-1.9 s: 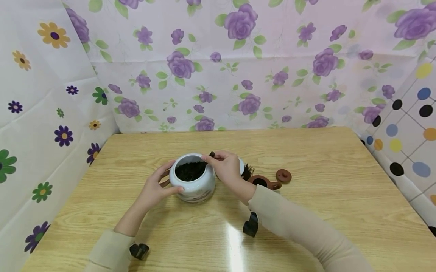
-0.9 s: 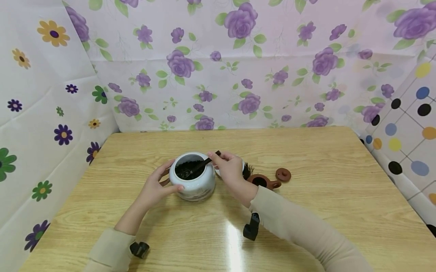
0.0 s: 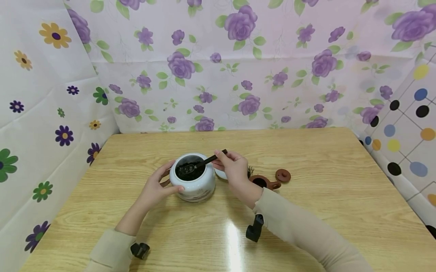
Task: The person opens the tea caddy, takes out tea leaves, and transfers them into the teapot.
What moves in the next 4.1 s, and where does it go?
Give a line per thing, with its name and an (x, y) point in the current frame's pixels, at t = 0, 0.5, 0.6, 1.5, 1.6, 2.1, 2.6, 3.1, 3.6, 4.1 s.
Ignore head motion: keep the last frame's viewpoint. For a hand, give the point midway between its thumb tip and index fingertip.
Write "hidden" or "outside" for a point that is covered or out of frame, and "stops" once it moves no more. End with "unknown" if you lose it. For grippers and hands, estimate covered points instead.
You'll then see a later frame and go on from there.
dark tea scoop: (204, 162) (208, 159) (210, 159) (227, 163) (230, 164) (249, 166) (266, 171) (278, 174) (278, 172) (274, 171)
right hand: (214, 151) (219, 149) (221, 149) (241, 152) (245, 152) (261, 155) (278, 161) (288, 162) (284, 159) (276, 158)

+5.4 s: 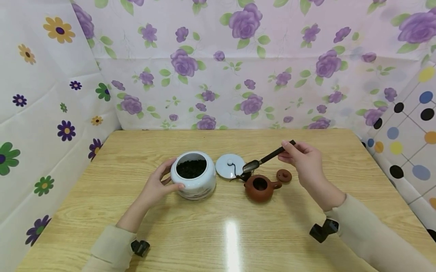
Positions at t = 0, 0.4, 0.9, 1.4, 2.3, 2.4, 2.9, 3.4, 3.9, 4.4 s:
dark tea scoop: (268, 157) (257, 149) (235, 143) (219, 144) (207, 154) (206, 155) (205, 157) (206, 159) stops
right hand: (278, 144) (267, 136) (243, 129) (226, 129) (209, 142) (207, 143) (201, 151) (201, 154) (203, 154) (207, 152)

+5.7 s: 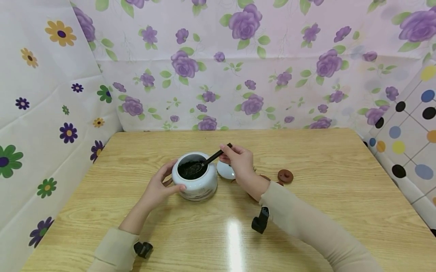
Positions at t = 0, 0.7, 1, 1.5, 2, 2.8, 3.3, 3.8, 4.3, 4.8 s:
dark tea scoop: (208, 160) (215, 158) (226, 157) (243, 158) (261, 162) (279, 173) (281, 176) (281, 175) (281, 173) (285, 171)
right hand: (219, 146) (229, 144) (238, 144) (256, 145) (273, 151) (289, 162) (290, 165) (290, 164) (291, 162) (297, 160)

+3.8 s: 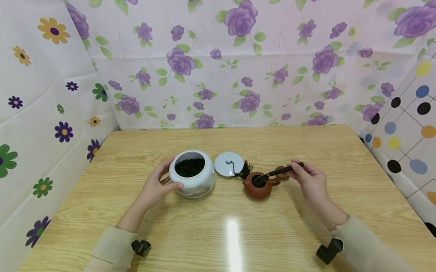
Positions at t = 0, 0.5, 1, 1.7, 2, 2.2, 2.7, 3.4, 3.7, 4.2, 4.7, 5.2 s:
dark tea scoop: (278, 172) (278, 170) (281, 168) (297, 176) (299, 183) (299, 187) (298, 194) (298, 196) stops
right hand: (287, 161) (287, 159) (293, 157) (308, 166) (309, 171) (308, 173) (304, 177) (301, 178) (300, 178) (301, 179) (303, 172) (296, 164)

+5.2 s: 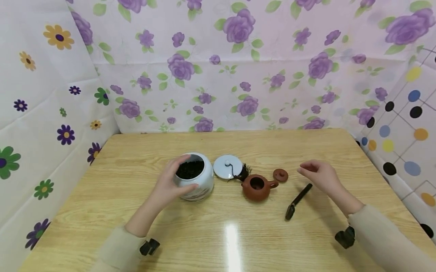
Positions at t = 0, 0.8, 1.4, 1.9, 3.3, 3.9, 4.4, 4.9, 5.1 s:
small brown clay teapot lid: (281, 175) (281, 175) (280, 175) (280, 175) (277, 169) (269, 173) (259, 180) (256, 183) (257, 183)
left hand: (193, 170) (233, 174) (249, 181) stops
right hand: (294, 166) (278, 167) (276, 171) (276, 172) (273, 167) (266, 170) (256, 177) (253, 180) (253, 180)

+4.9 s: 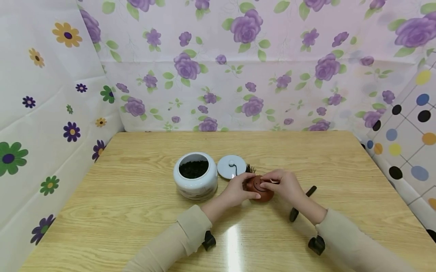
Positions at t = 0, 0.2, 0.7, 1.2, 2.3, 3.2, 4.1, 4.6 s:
left hand: (255, 183) (255, 182) (253, 179) (244, 167) (192, 151) (188, 167) stops
right hand: (258, 181) (257, 181) (260, 178) (259, 166) (232, 157) (229, 159) stops

